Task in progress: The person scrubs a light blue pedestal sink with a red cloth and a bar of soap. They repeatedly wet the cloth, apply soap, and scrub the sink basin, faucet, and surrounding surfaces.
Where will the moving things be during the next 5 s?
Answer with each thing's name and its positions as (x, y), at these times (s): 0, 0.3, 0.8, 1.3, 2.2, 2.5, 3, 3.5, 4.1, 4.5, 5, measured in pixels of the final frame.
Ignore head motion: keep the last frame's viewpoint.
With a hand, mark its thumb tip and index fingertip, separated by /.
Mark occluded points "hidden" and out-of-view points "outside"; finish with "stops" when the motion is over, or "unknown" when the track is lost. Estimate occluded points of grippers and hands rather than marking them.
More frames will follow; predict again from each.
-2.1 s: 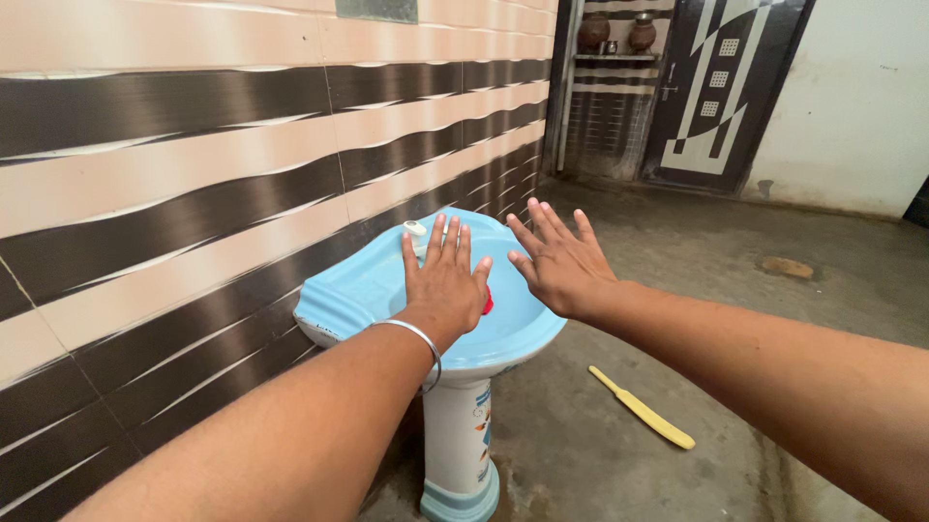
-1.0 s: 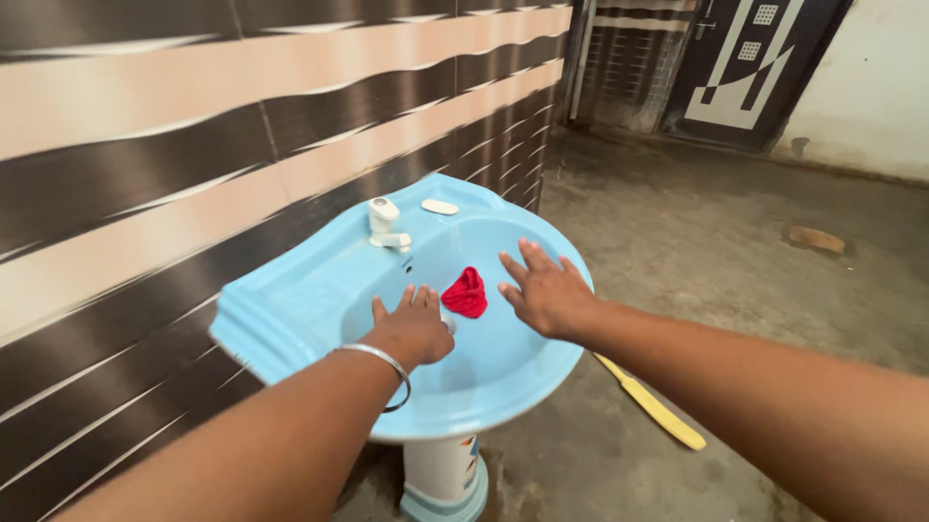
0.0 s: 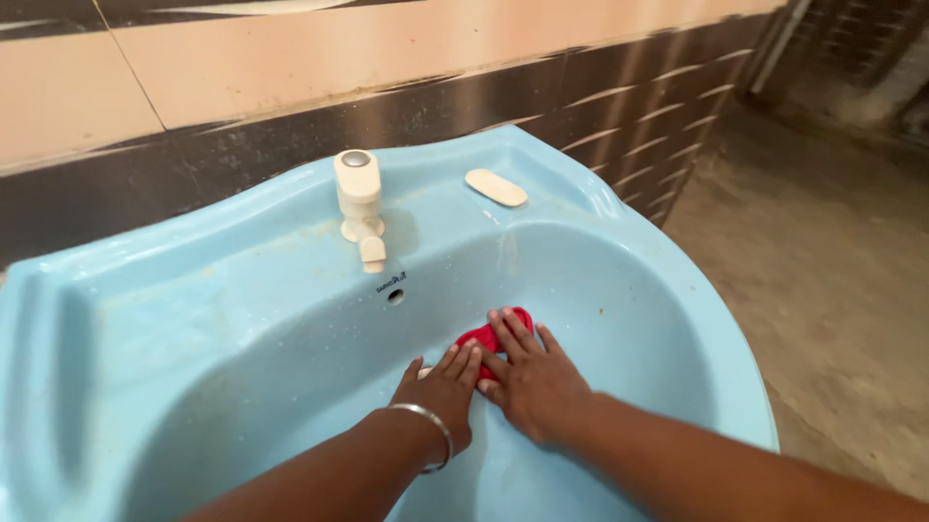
red cloth: (493, 336) (474, 370) (314, 321) (304, 246) (300, 258) (213, 329) (236, 161) (272, 196) (36, 265) outside (44, 285)
left hand: (450, 417)/(475, 349) (446, 362)/(472, 342) (235, 316)/(244, 310) (247, 296)/(267, 218) (255, 293)/(261, 255) (210, 386)/(206, 327) (257, 232)/(292, 158) (249, 266)/(273, 193) (50, 340)/(73, 281) outside outside/(20, 306)
right hand: (482, 385)/(476, 343) (505, 368)/(482, 361) (324, 316)/(312, 297) (239, 307)/(248, 233) (239, 330)/(257, 257) (217, 381)/(209, 346) (276, 226)/(282, 159) (253, 257)/(290, 188) (76, 332)/(58, 263) outside outside/(6, 293)

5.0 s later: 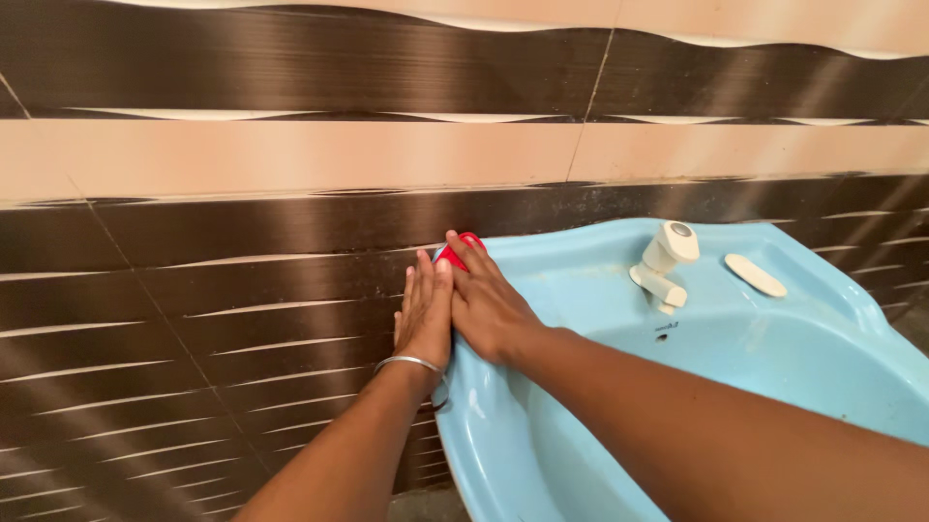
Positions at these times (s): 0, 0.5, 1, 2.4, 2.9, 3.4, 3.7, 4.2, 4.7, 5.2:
red cloth: (460, 251) (466, 251) (510, 445) (468, 338) outside outside outside outside outside outside
left hand: (441, 271)/(419, 258) (456, 267)/(432, 262) (510, 470)/(457, 424) (474, 340)/(429, 325) outside outside outside outside outside outside/(862, 410)
right hand: (443, 284)/(441, 251) (446, 296)/(432, 266) outside/(470, 447) (454, 447)/(462, 336) outside outside outside outside outside (904, 452)/(880, 412)

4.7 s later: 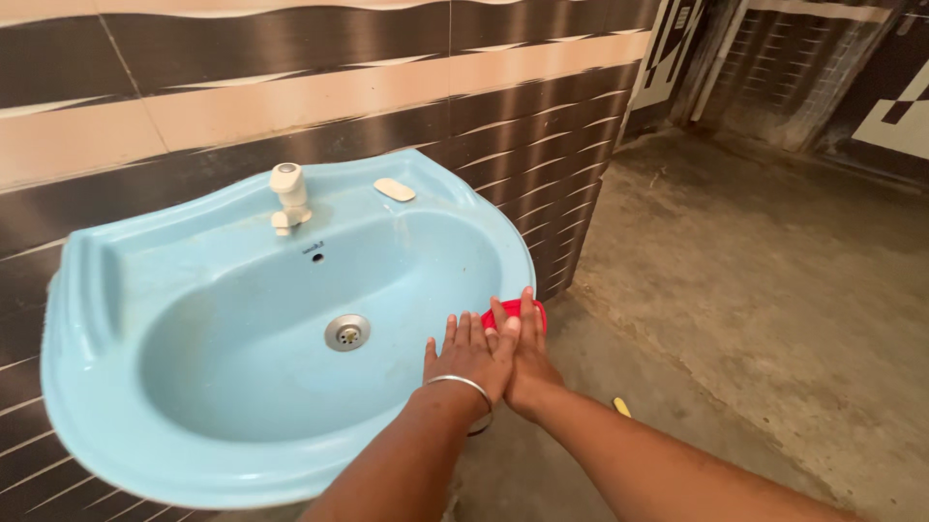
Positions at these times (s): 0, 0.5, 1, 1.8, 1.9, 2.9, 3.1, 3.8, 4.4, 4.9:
red cloth: (514, 315) (513, 255) (508, 247) (506, 329) (486, 345) (395, 391) (372, 423) (445, 365) (314, 442) (462, 402)
left hand: (514, 326)/(479, 313) (516, 246)/(480, 268) (501, 250)/(477, 267) (483, 378)/(484, 321) (467, 368)/(488, 339) (344, 423)/(342, 425) (318, 434)/(321, 430) (422, 397)/(422, 395) (306, 468)/(284, 470) (479, 454)/(440, 395)
right hand: (490, 331)/(498, 300) (497, 285)/(495, 265) (478, 268)/(497, 228) (494, 370)/(482, 352) (497, 362)/(486, 352) (415, 400)/(406, 381) (381, 419)/(411, 412) (441, 387)/(444, 380) (304, 489)/(302, 440) (484, 438)/(455, 395)

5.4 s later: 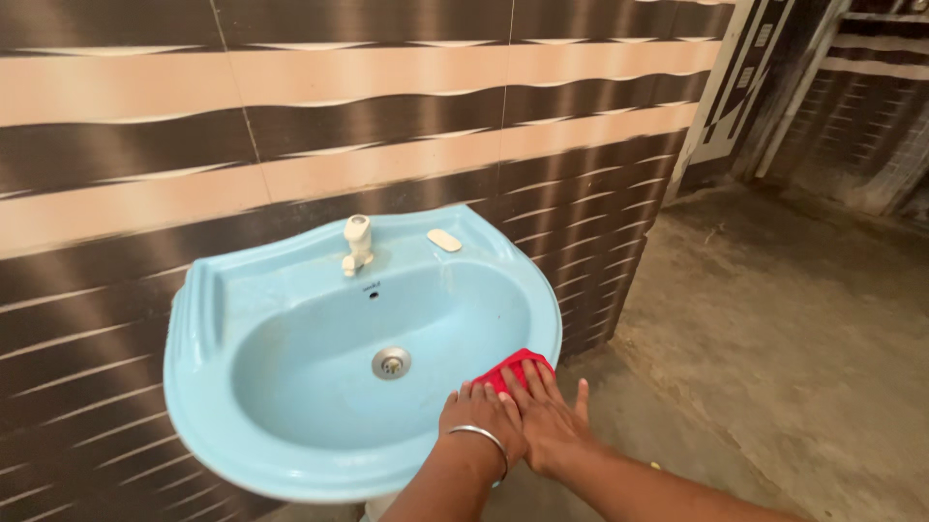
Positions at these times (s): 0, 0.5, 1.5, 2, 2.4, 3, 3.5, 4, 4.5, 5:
red cloth: (509, 374) (521, 330) (498, 260) (479, 236) (501, 261) (502, 318) (394, 364) (352, 271) (359, 295) (376, 298)
left hand: (508, 406)/(488, 383) (518, 361)/(510, 344) (496, 310)/(487, 270) (493, 276)/(479, 245) (499, 309)/(493, 269) (493, 388)/(494, 369) (380, 395)/(376, 367) (329, 247)/(356, 262) (333, 284)/(359, 286) (364, 290)/(371, 288)
right hand: (503, 401)/(510, 368) (513, 343)/(526, 317) (494, 271)/(507, 245) (481, 246)/(479, 230) (503, 271)/(507, 249) (499, 335)/(496, 306) (409, 353)/(401, 352) (358, 190)/(372, 216) (361, 242)/(352, 225) (356, 248)/(345, 219)

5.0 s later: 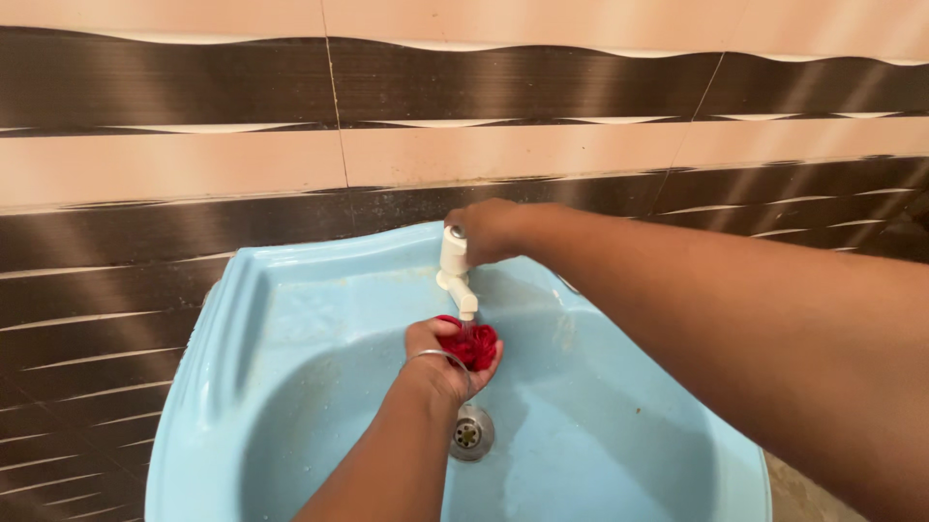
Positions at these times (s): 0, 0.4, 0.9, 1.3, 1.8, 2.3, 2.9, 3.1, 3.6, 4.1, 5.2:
red cloth: (469, 344) (470, 338) (390, 292) (408, 268) (360, 287) (409, 213) (310, 280) (305, 299) (313, 321) hidden (210, 350)
left hand: (456, 333)/(462, 325) (450, 326)/(470, 320) (362, 275)/(388, 270) (324, 323)/(311, 284) (334, 315)/(297, 282) (272, 317)/(235, 257) (271, 324)/(231, 271) (273, 324)/(251, 268) (278, 297)/(251, 253) (286, 316)/(310, 266) (222, 360)/(201, 327)
right hand: (456, 276)/(447, 229) (453, 325)/(465, 229) (410, 321)/(416, 280) (340, 301)/(357, 276) (354, 322)/(354, 291) (403, 230)/(412, 211) (282, 326)/(284, 289) (283, 347)/(281, 310) (319, 344)/(310, 326) (306, 289)/(306, 288) (212, 363)/(188, 336)

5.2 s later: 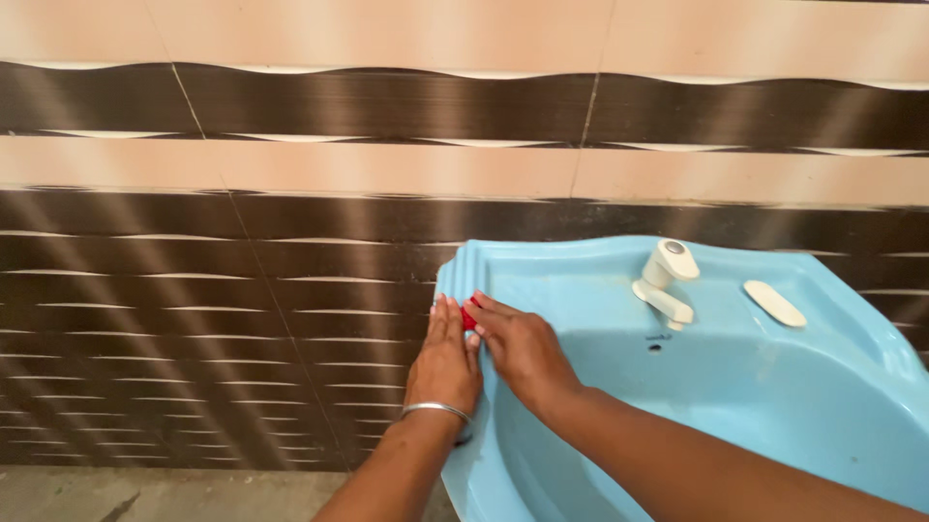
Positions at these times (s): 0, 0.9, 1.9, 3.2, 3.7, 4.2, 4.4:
red cloth: (469, 315) (475, 258) (457, 434) hidden hidden hidden hidden
left hand: (471, 325)/(453, 295) (456, 258)/(454, 250) (463, 457)/(435, 405) outside outside outside outside
right hand: (479, 325)/(464, 300) (477, 249)/(471, 237) (457, 487)/(451, 421) outside outside outside outside

